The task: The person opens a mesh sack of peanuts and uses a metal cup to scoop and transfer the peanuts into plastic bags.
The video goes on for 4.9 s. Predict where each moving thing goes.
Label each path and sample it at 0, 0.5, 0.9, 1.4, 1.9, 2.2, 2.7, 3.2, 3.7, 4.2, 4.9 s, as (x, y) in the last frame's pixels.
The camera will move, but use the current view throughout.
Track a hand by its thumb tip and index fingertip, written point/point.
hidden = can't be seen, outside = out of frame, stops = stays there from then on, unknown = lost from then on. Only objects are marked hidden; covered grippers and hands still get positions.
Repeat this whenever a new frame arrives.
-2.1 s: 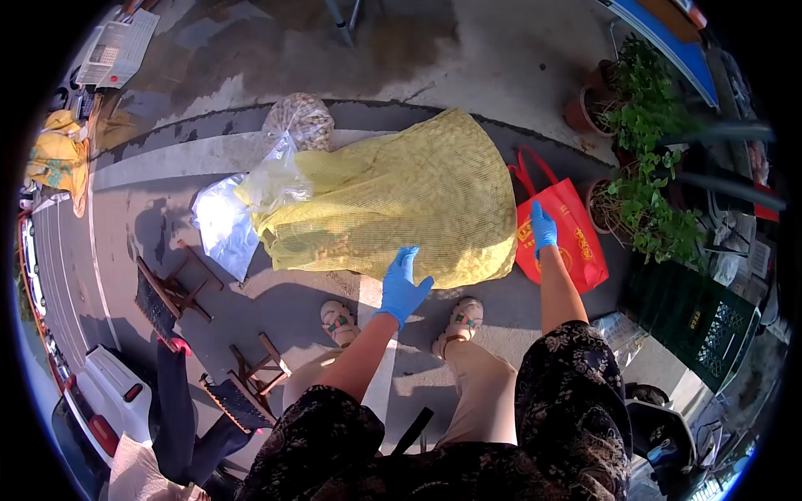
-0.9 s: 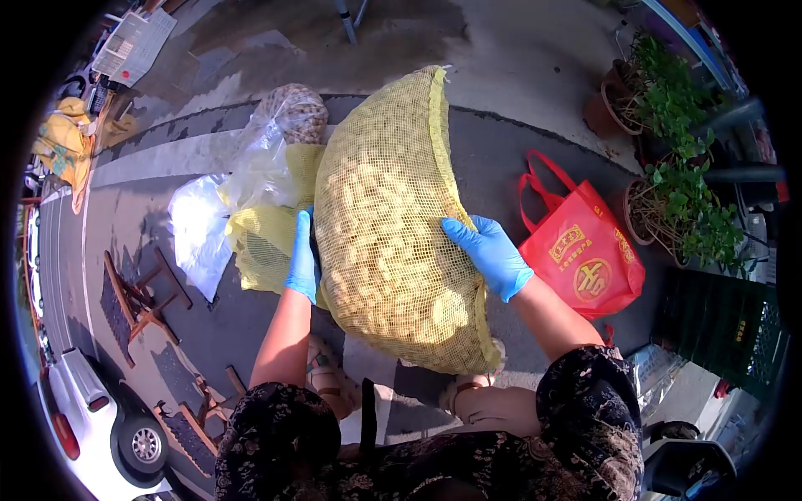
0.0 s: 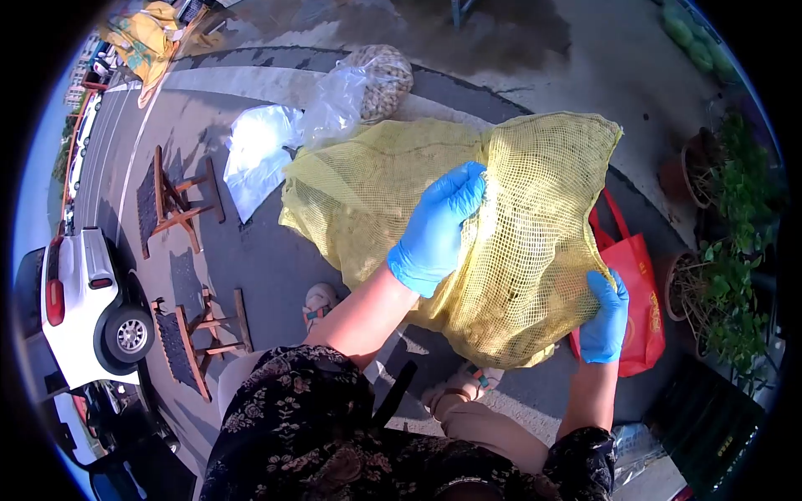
yellow mesh sack of peanuts: (464, 232) (454, 219) (466, 222) (423, 197) (449, 217) (445, 208) (449, 213) (450, 206) (468, 210) stops
thin clear plastic bag: hidden hidden hidden hidden hidden hidden hidden hidden hidden (243, 153) (260, 149)
left hand: (466, 180)/(489, 173) (606, 276)/(607, 269) (343, 180)/(344, 171) (321, 212)/(321, 203) (341, 271)/(347, 265) (344, 273)/(349, 267) (269, 188)/(261, 181) (243, 156)/(246, 158) (206, 187)/(205, 187) (272, 179)/(260, 163) (282, 162)/(270, 152)
right hand: (593, 277)/(591, 268) (646, 262)/(640, 255) (620, 210)/(629, 204) (291, 190)/(282, 177) (384, 180)/(395, 178) (318, 222)/(328, 214) (354, 191)/(367, 194) (338, 200)/(343, 197) (260, 177)/(266, 182) (318, 229)/(333, 229) (308, 218)/(316, 216)

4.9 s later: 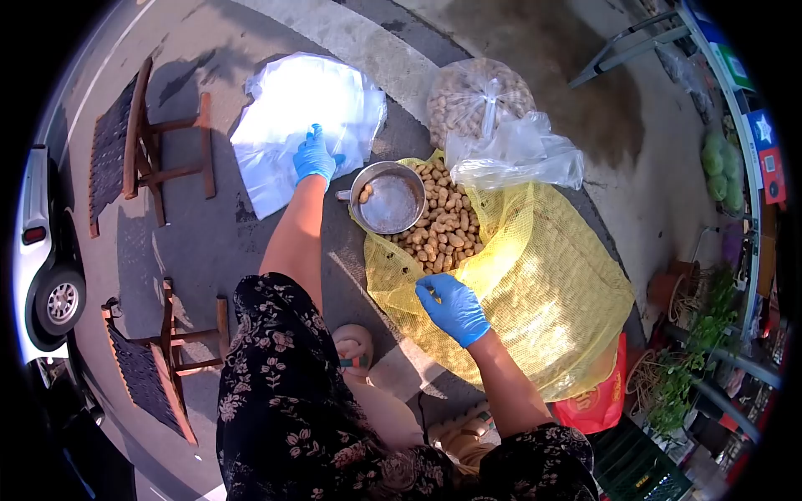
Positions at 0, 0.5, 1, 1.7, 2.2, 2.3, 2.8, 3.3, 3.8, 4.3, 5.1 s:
thin clear plastic bag: (313, 123) (340, 152) (382, 231) (425, 339) (377, 306) (387, 305) (362, 290) (386, 282) (436, 340) (425, 333) (419, 298)
left hand: (336, 153)/(321, 131) (322, 196)/(317, 194) (333, 161)/(342, 156) (415, 355)/(414, 322) (302, 252)/(317, 241) (307, 254)/(317, 244) (310, 263)/(310, 252) (409, 330)/(398, 276) (410, 289)/(406, 288) (393, 276)/(393, 270) (351, 274)/(365, 269)
right hand: (421, 290)/(425, 286) (400, 223)/(409, 210) (375, 300)/(367, 296) (447, 324)/(441, 319) (499, 300)/(428, 301) (503, 301)/(433, 301) (408, 300)/(406, 304) (411, 304)/(402, 300) (500, 284)/(487, 274) (454, 310)/(450, 306) (465, 288)/(460, 296)

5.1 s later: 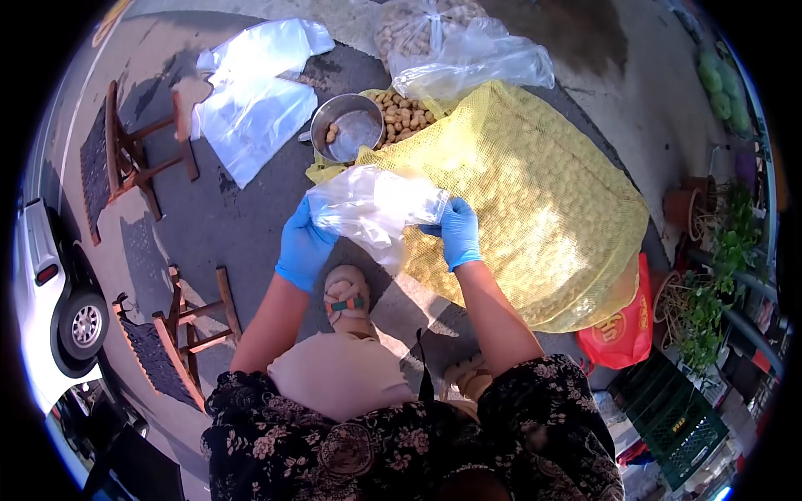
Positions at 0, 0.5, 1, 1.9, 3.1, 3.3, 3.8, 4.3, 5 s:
yellow mesh sack of peanuts: (516, 203) (516, 203) (516, 203) (488, 193) (477, 184) (477, 184) (475, 192) (495, 201) (506, 203)
metal cup with handle: (347, 128) (347, 128) (347, 128) (347, 128) (346, 132) (331, 107) (321, 82) stops
thin clear plastic bag: (376, 210) (370, 204) (357, 235) (372, 302) (357, 291) (356, 293) (319, 263) (273, 73) (399, 133)
left hand: (309, 202)/(323, 195) (285, 189)/(267, 172) (272, 199)/(275, 188) (361, 251)/(379, 236) (339, 236)/(347, 226) (342, 239)/(350, 231) (293, 200)/(301, 182) (185, 82)/(180, 57) (342, 187)/(337, 184)
right hand: (438, 200)/(434, 210) (438, 164)/(433, 176) (441, 210)/(450, 183) (429, 286)/(410, 273) (369, 163)/(369, 160) (350, 138)/(350, 134) (388, 231)/(395, 229) (397, 239)/(400, 237) (434, 225)/(441, 228)

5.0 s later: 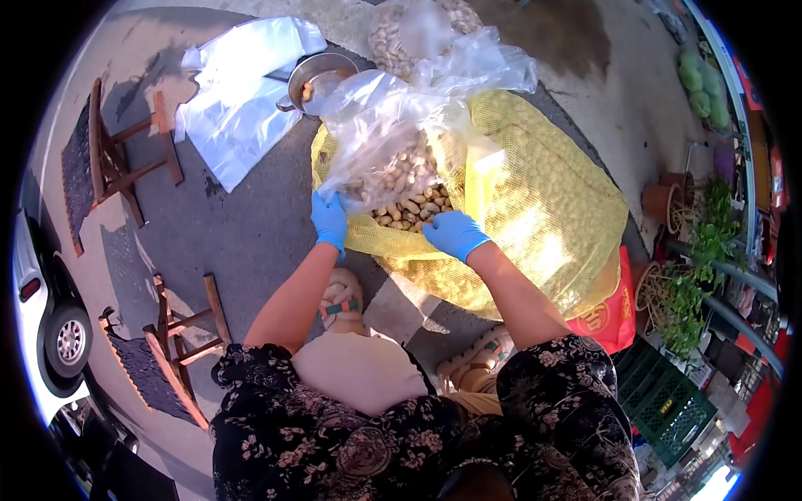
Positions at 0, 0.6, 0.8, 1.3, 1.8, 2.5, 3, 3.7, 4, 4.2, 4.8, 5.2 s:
thin clear plastic bag: (391, 135) (356, 117) (350, 108) (362, 128) (386, 132) (374, 112) (372, 114) (367, 115) (356, 115) (355, 114) (362, 126) (359, 124)
left hand: (335, 190)/(329, 186) (301, 171)/(305, 167) (323, 163)/(315, 155) (334, 198)/(327, 194) (335, 182)/(336, 177) (315, 176)/(320, 170) (336, 170)/(340, 166) (340, 171)/(355, 168) (334, 176)/(346, 173) (336, 178)/(348, 177) (338, 187)/(353, 181) (339, 177)/(361, 176)
right hand: (431, 227)/(436, 229) (371, 174)/(371, 147) (365, 152)/(359, 129) (375, 172)/(376, 163) (399, 202)/(430, 160) (394, 193)/(401, 156) (384, 194)/(409, 153) (382, 153)/(365, 150) (358, 151)/(363, 126) (399, 185)/(395, 152) (389, 171)/(405, 166) (384, 155)/(370, 165)

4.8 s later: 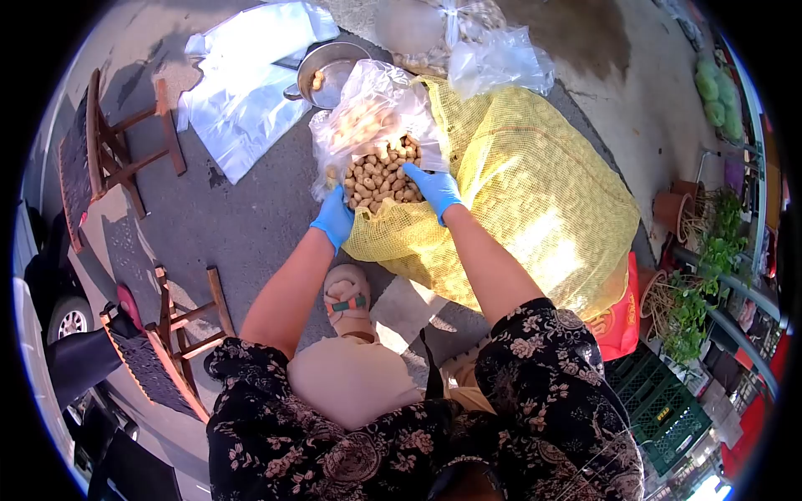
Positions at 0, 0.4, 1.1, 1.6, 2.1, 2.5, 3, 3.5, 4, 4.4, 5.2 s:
yellow mesh sack of peanuts: (504, 200) (504, 200) (504, 200) (504, 200) (504, 200) (504, 200) (501, 206) (505, 211) (513, 212) (522, 213) (515, 207)
thin clear plastic bag: (376, 119) (374, 119) (353, 102) (355, 122) (357, 125) (342, 130) stops
left hand: (349, 181)/(364, 176) (350, 173)/(373, 172) (310, 136)/(320, 124) (319, 187)/(335, 185) (271, 184)/(277, 177) (335, 202)/(311, 180) (371, 270)/(366, 262) (418, 302)/(427, 292) (435, 313)/(450, 293) (452, 159)/(467, 121) (479, 84)/(458, 81)
right hand: (404, 169)/(420, 162) (398, 151)/(383, 160) (390, 138)/(389, 96) (429, 144)/(425, 142) (468, 125)/(457, 125) (396, 191)/(418, 144) (444, 266)/(467, 262) (501, 305)/(517, 304) (529, 249)/(543, 252) (567, 208)/(571, 213) (571, 143)/(573, 152)

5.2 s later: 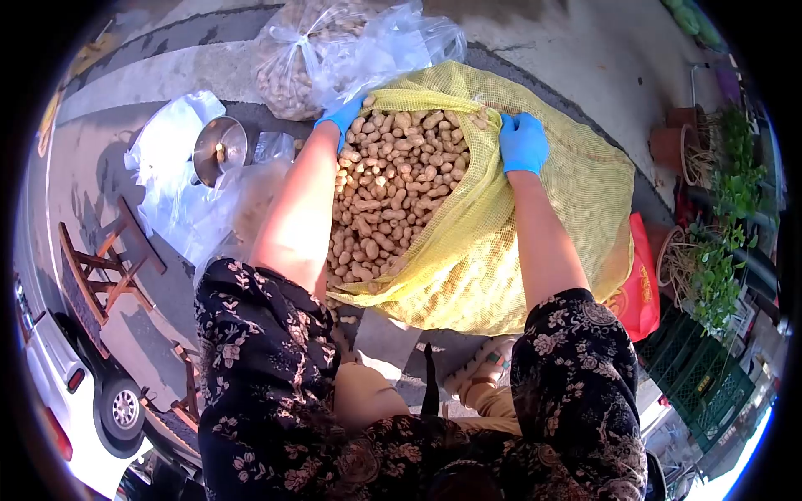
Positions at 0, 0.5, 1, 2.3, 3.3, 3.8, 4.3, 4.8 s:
metal cup with handle: (221, 152) (221, 152) (221, 152) (221, 151) (279, 243) (346, 160) (344, 166) (346, 211)
left hand: (368, 95)/(355, 98) (397, 282)/(407, 242) (395, 311)/(418, 292) (203, 168)/(204, 157) (325, 299)/(324, 280) (340, 272)/(297, 237) (346, 256)/(289, 229) (342, 230)/(300, 215)
right hand: (504, 117)/(513, 126) (502, 129)/(509, 133) (391, 256)/(382, 226) (304, 244)/(300, 239) (303, 267)/(304, 264) (363, 201)/(414, 143) (380, 187)/(394, 152) (369, 246)/(407, 200)

